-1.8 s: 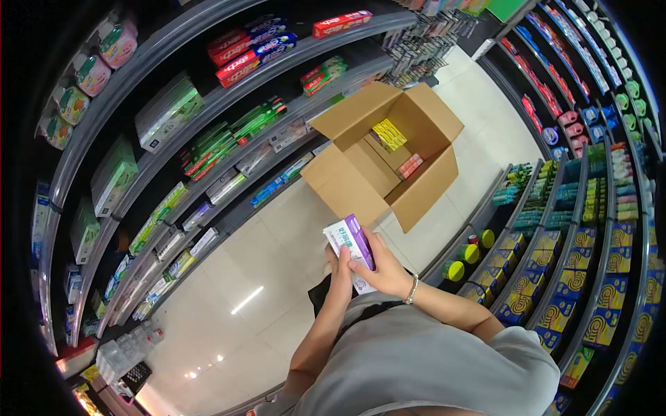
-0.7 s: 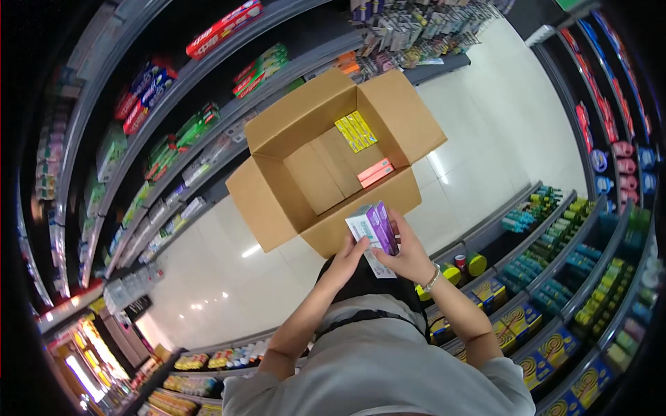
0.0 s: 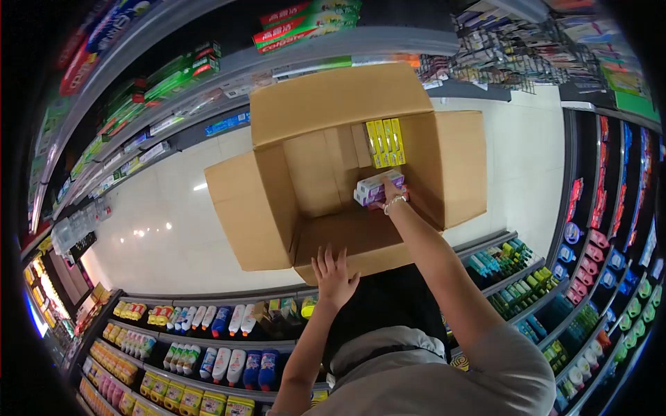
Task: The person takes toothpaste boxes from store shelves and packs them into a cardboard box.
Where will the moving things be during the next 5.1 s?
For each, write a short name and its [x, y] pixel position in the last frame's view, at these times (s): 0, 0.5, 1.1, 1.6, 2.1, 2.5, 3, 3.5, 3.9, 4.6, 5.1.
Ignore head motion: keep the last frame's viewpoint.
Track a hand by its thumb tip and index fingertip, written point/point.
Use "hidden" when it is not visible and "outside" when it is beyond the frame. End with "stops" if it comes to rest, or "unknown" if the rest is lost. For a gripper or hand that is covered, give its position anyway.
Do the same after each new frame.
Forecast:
purple and white toothpaste boxes: [379, 187] [384, 180] stops
left hand: [357, 272]/[344, 249] [353, 264]/[345, 249] [353, 263]/[347, 248] [351, 262]/[338, 245] [383, 250]/[369, 233] [389, 251]/[375, 231] [388, 250]/[373, 231] [388, 254]/[375, 235] [386, 256]/[372, 238] [361, 277]/[341, 265] outside/[323, 386]
right hand: [381, 174]/[383, 180] [379, 164]/[376, 172] [356, 188]/[355, 181] [362, 208]/[361, 206] unknown

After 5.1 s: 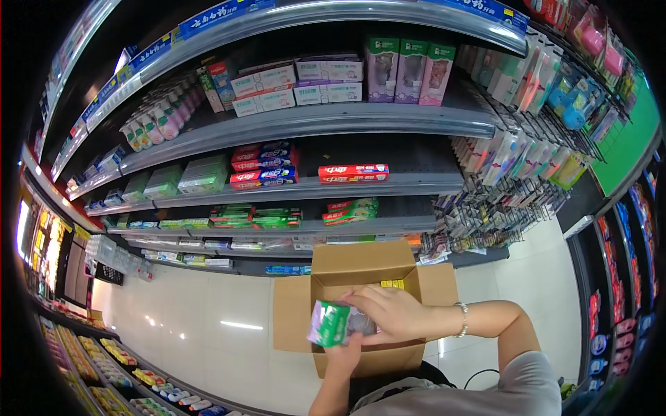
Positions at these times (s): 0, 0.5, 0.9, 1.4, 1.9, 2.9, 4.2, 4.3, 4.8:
purple box with green top: [341, 323] [331, 339] [331, 351] [364, 334] [381, 340] [378, 291] stops
pink box with green top: [437, 74] [435, 75] [439, 164] [423, 299] [396, 339] [372, 299] stops
left hand: [360, 333]/[330, 304] [328, 337]/[326, 325] [324, 347]/[326, 338] [362, 331]/[357, 323] [389, 331]/[378, 321] [349, 354]/[346, 345] [353, 355]/[352, 347] stops
right hand: [359, 338]/[348, 301] [445, 65]/[447, 41] [450, 73]/[456, 50] [426, 291]/[427, 261] [389, 328]/[392, 303] [368, 295]/[385, 281] [367, 315]/[365, 312] [369, 311]/[368, 308] [378, 309]/[372, 307]

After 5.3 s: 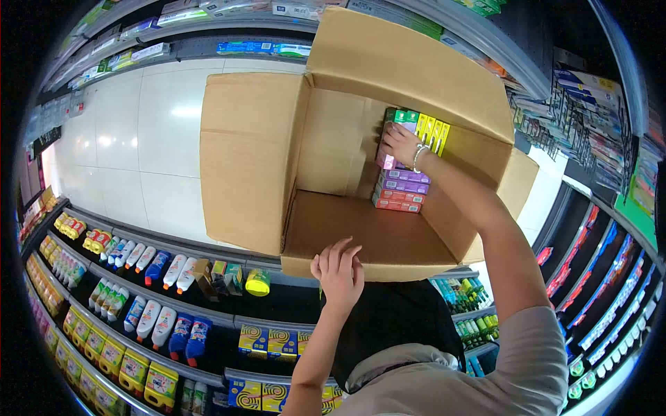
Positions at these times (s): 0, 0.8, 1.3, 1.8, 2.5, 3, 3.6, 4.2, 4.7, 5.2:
pink box with green top: [392, 137] [446, 152] stops
left hand: [354, 261]/[357, 249] [353, 258]/[357, 249] [370, 290]/[375, 281] [383, 345]/[386, 342] unknown
right hand: [392, 151]/[385, 145] [437, 167]/[434, 155] [413, 231]/[408, 215] [402, 287]/[404, 267] [256, 317]/[256, 298] unknown

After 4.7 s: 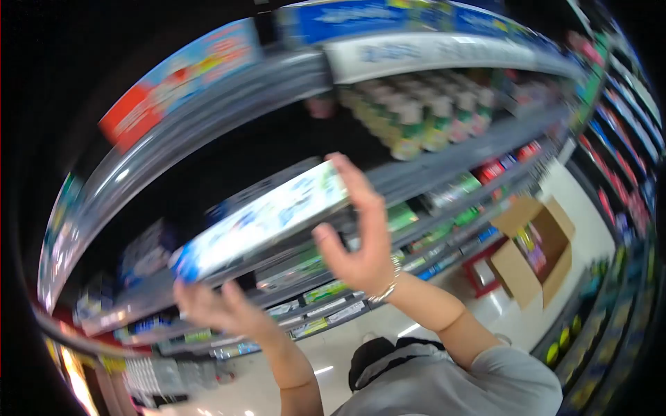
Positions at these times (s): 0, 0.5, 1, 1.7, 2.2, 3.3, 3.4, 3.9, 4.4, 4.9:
blue and white toothpaste box: [262, 219] [500, 297] [544, 273] [535, 253] [508, 268] [501, 272] [501, 272] hidden hidden hidden
left hand: [228, 280]/[180, 282] [515, 293]/[506, 272] [548, 265]/[544, 239] [520, 246]/[520, 253] [516, 250]/[506, 252] [517, 256]/[508, 252] [513, 261]/[505, 256] [476, 310]/[466, 304] outside/[389, 415] outside
right hand: [326, 229]/[341, 179] [500, 321]/[505, 297] [542, 306]/[546, 284] [548, 256]/[549, 249] [507, 271]/[508, 266] [516, 269]/[515, 268] [522, 264]/[521, 263] [524, 254]/[523, 254] [461, 334]/[459, 336] [335, 380]/[332, 382]

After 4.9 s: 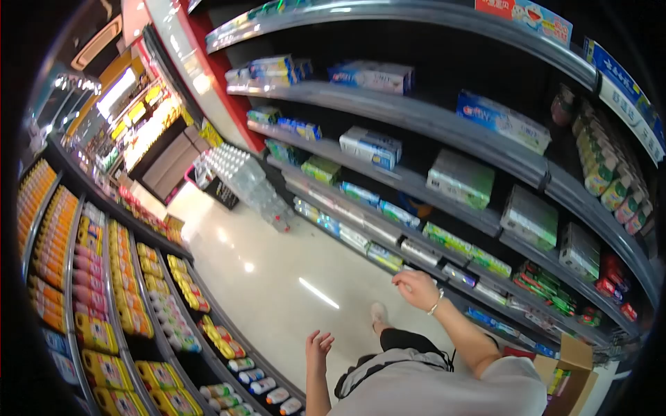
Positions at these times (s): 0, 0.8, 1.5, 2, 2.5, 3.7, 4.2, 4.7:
blue and yellow toothpaste box: [271, 67] [271, 67] [275, 69] [272, 65] [261, 85] [398, 401] outside outside
blue and yellow toothpaste box: [272, 79] [272, 79] [275, 83] [271, 77] [271, 83] [377, 389] outside outside
left hand: [319, 335]/[317, 328] [290, 178]/[288, 168] [247, 59]/[256, 53] [242, 53]/[259, 50] [221, 75]/[244, 65] [407, 385]/[434, 381] [494, 412]/[502, 406] unknown
right hand: [401, 283]/[397, 281] [334, 167]/[331, 166] [290, 58]/[298, 51] [281, 55]/[294, 46] [291, 86]/[298, 80] outside unknown

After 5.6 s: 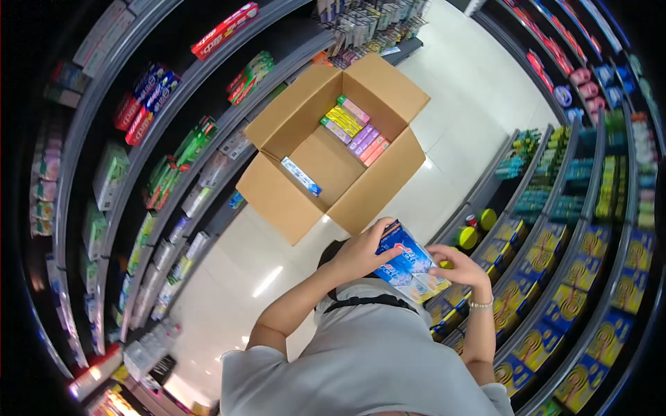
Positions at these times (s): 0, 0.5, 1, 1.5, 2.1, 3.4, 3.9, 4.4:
blue and yellow toothpaste box: [415, 255] [337, 150] [311, 164] [310, 169] [302, 167] [302, 167] [302, 167] hidden
blue and yellow toothpaste box: [403, 276] [353, 218] [345, 198] [337, 185] [308, 165] [318, 167] [313, 159] hidden
left hand: [399, 251]/[389, 221] [330, 215]/[312, 201] [332, 231]/[331, 228] [334, 221]/[333, 217] [313, 191]/[307, 191] [340, 179]/[322, 175] [332, 242]/[312, 237] [350, 338]/[351, 333]
right hand: [429, 271]/[426, 259] [360, 150]/[350, 139] [312, 168]/[310, 168] [317, 174]/[311, 163] [321, 137]/[329, 141] [327, 180]/[336, 184] [335, 161]/[334, 156] [289, 238]/[282, 233]

